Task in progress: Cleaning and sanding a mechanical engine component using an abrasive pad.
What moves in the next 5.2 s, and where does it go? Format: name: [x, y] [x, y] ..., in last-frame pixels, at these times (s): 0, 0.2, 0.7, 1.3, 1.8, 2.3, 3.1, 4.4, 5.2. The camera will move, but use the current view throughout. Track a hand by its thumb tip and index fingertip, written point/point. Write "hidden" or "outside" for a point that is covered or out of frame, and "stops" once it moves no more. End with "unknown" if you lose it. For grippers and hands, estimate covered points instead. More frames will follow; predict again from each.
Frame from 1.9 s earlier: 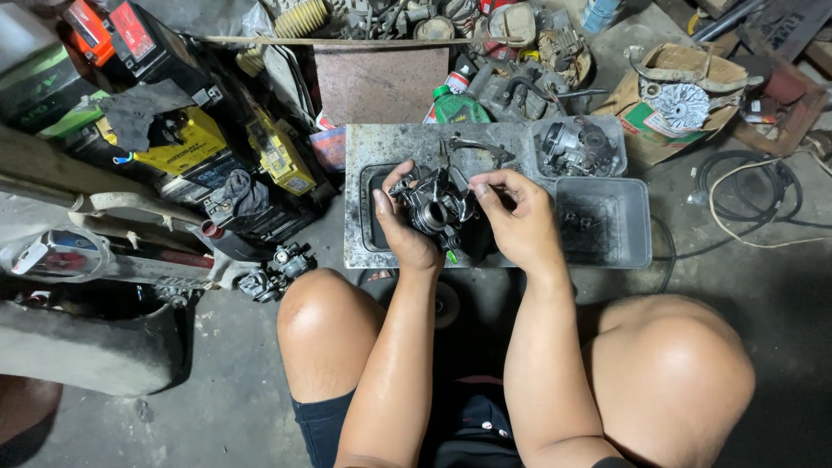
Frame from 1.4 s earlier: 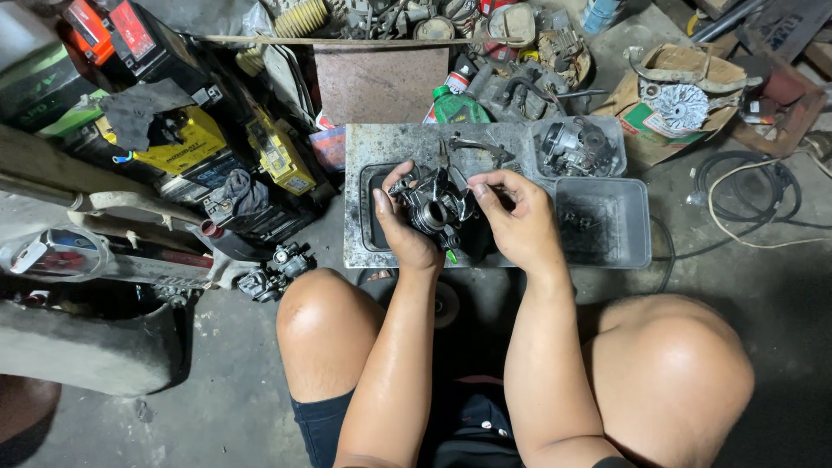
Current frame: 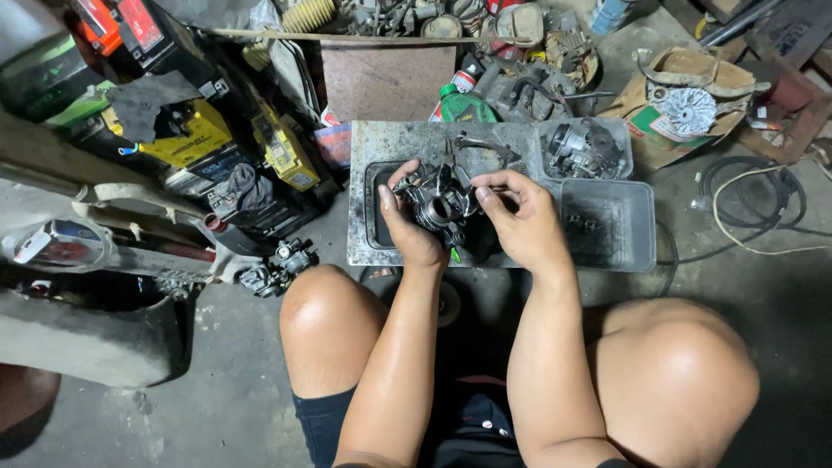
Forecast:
metal engine component: [438, 204] [437, 203] [441, 202] [440, 203] [440, 204] [440, 204] [439, 203] [419, 205] [423, 205]
left hand: [374, 189]/[409, 162] [374, 189]/[409, 163] [377, 188]/[411, 163] [377, 189]/[412, 162] [378, 190]/[412, 164] [379, 189]/[413, 164] [377, 188]/[413, 163] [354, 196]/[396, 162] [360, 195]/[398, 164]
right hand: [478, 192]/[474, 182] [479, 191]/[476, 179] [490, 192]/[484, 193] [485, 188]/[487, 181] [469, 201]/[475, 183] [459, 219]/[472, 184] [459, 212]/[471, 181] [482, 207]/[485, 203] [498, 229]/[508, 211]

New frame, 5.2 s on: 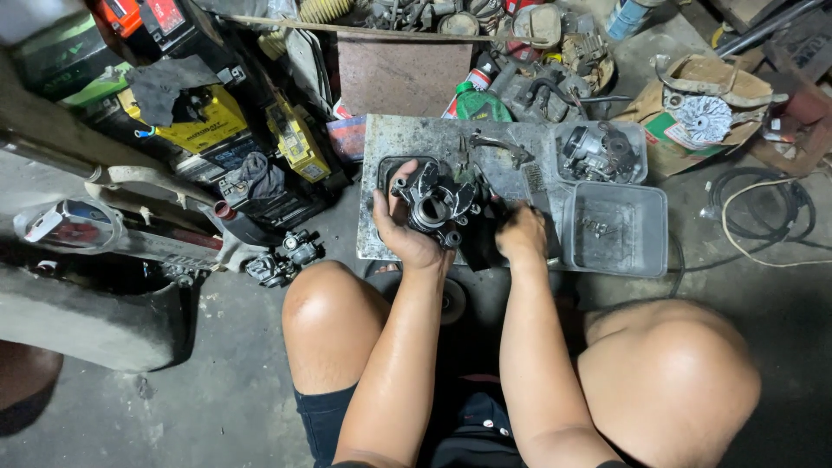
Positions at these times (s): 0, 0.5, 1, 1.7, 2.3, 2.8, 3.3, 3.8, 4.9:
metal engine component: [435, 204] [441, 207] [443, 209] [444, 209] [444, 209] [445, 209] [447, 210] [461, 217] [465, 224]
screwdriver with red and black handle: [493, 199] [493, 203] [513, 185] [529, 180] [518, 191] [520, 188] [512, 187] [499, 191] [494, 198]
left hand: [372, 192]/[411, 161] [375, 194]/[416, 164] [379, 194]/[418, 165] [382, 196]/[421, 166] [382, 195]/[418, 168] [386, 196]/[418, 169] [389, 196]/[417, 170] [418, 187]/[455, 162] [424, 189]/[481, 182]
right hand: [505, 229]/[516, 212] [494, 236]/[509, 215] [506, 198]/[515, 189] [509, 181]/[518, 182] [495, 186]/[504, 203] [493, 187]/[499, 184] [489, 186]/[491, 188] [468, 201]/[472, 188] [478, 197]/[468, 191]

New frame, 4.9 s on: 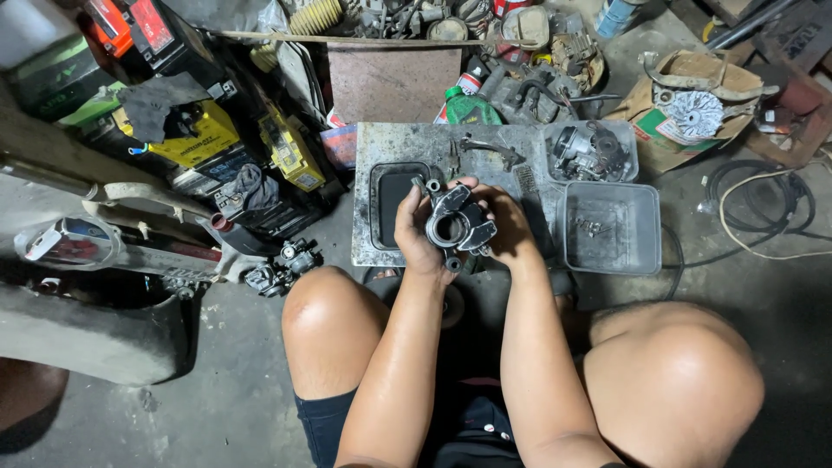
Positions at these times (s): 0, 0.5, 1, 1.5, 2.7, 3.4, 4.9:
metal engine component: [456, 224] [441, 222] [436, 223] [442, 223] [475, 267] [465, 250] [474, 232]
screwdriver with red and black handle: [486, 198] [498, 194] [512, 195] [520, 195] [528, 217] [513, 202] [504, 206]
left hand: [413, 191]/[469, 182] [390, 190]/[455, 172] [385, 194]/[447, 173] [390, 195]/[452, 172] [450, 212]/[497, 208] [420, 205]/[509, 182] [437, 202]/[481, 161]
right hand: [470, 197]/[460, 192] [472, 198]/[469, 189] [481, 189]/[479, 196] [521, 170]/[517, 172] [520, 177]/[515, 191] [497, 198]/[500, 187] [490, 241]/[492, 228]

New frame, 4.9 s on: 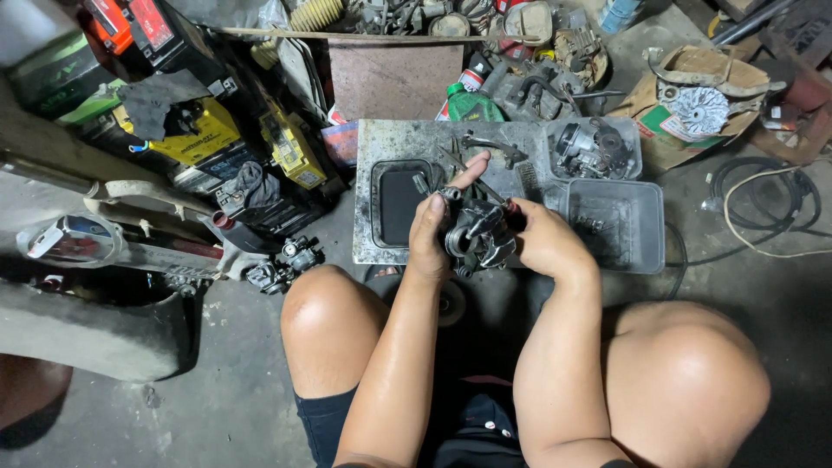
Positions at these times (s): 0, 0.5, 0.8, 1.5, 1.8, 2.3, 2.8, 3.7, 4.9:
screwdriver with red and black handle: [507, 205] [505, 212] [508, 214] [518, 219] [520, 219] [518, 212] [518, 213] [510, 210] [506, 209]
left hand: [441, 201]/[485, 159] [462, 200]/[491, 168] [459, 194]/[487, 171] [444, 189]/[474, 169] [448, 189]/[477, 170] [449, 188]/[479, 170] [453, 191]/[482, 172] [464, 195]/[488, 174] [459, 201]/[496, 180]
right hand: [493, 240]/[495, 228] [507, 242]/[502, 219] [509, 246]/[501, 211] [511, 229]/[495, 210] [504, 228]/[499, 207] [508, 224]/[499, 200] [509, 226]/[495, 205] [501, 216]/[496, 206] [500, 221]/[491, 205]

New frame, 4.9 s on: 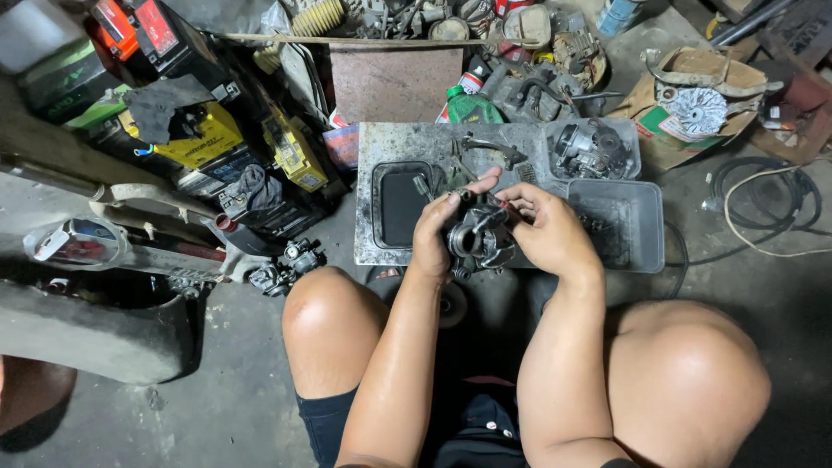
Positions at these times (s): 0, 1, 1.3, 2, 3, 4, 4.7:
metal engine component: [478, 234] [439, 212] [436, 208] [434, 206] [436, 203] [448, 199] [443, 199]
screwdriver with red and black handle: [507, 207] [508, 204] [505, 203] [502, 183] hidden hidden hidden
dark green abrasive cloth: hidden [480, 243] [480, 243] [482, 233] [484, 206] [477, 235] [474, 237]
left hand: [459, 199]/[496, 177] [381, 191]/[435, 163] [376, 189]/[428, 164] [371, 192]/[413, 171] [378, 186]/[416, 164] [415, 181]/[431, 168] [408, 183]/[429, 170]
right hand: [501, 219]/[491, 203] [500, 208]/[508, 208] [500, 208]/[511, 202] [506, 227]/[500, 204] [485, 181]/[486, 159] [481, 218]/[459, 199] [482, 220]/[456, 200]

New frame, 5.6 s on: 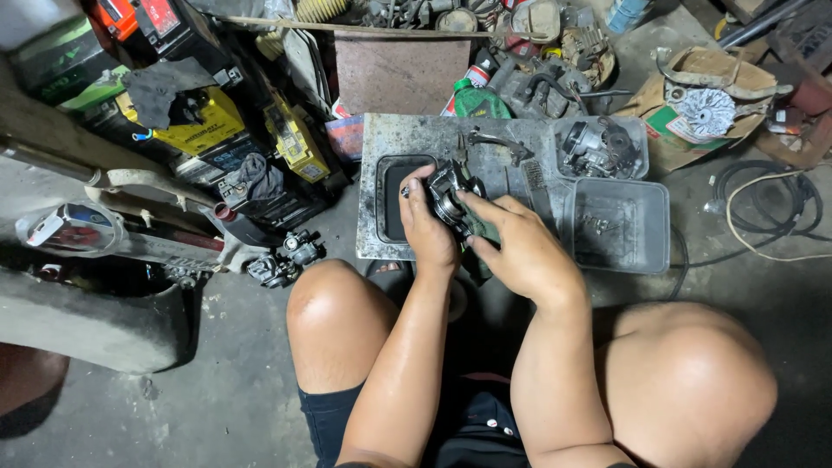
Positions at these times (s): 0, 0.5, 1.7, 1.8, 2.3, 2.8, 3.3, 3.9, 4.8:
dark green abrasive cloth: [480, 230] [480, 227] [481, 236] [480, 236] [472, 224] [478, 225] [482, 221] [525, 204] [502, 184]
left hand: [413, 181]/[432, 169] [421, 183]/[441, 175] [412, 182]/[427, 165] [411, 181]/[426, 165] [401, 182]/[419, 167] [412, 185]/[432, 171] [422, 183]/[440, 172] [392, 186]/[414, 171] [381, 192]/[410, 174]
right hand: [474, 244]/[461, 199] [481, 244]/[469, 201] [471, 204]/[467, 195] [470, 210]/[459, 198] [465, 231]/[450, 193] [474, 235]/[462, 189] [483, 223]/[466, 191] [560, 173]/[574, 140] [500, 181]/[505, 157]

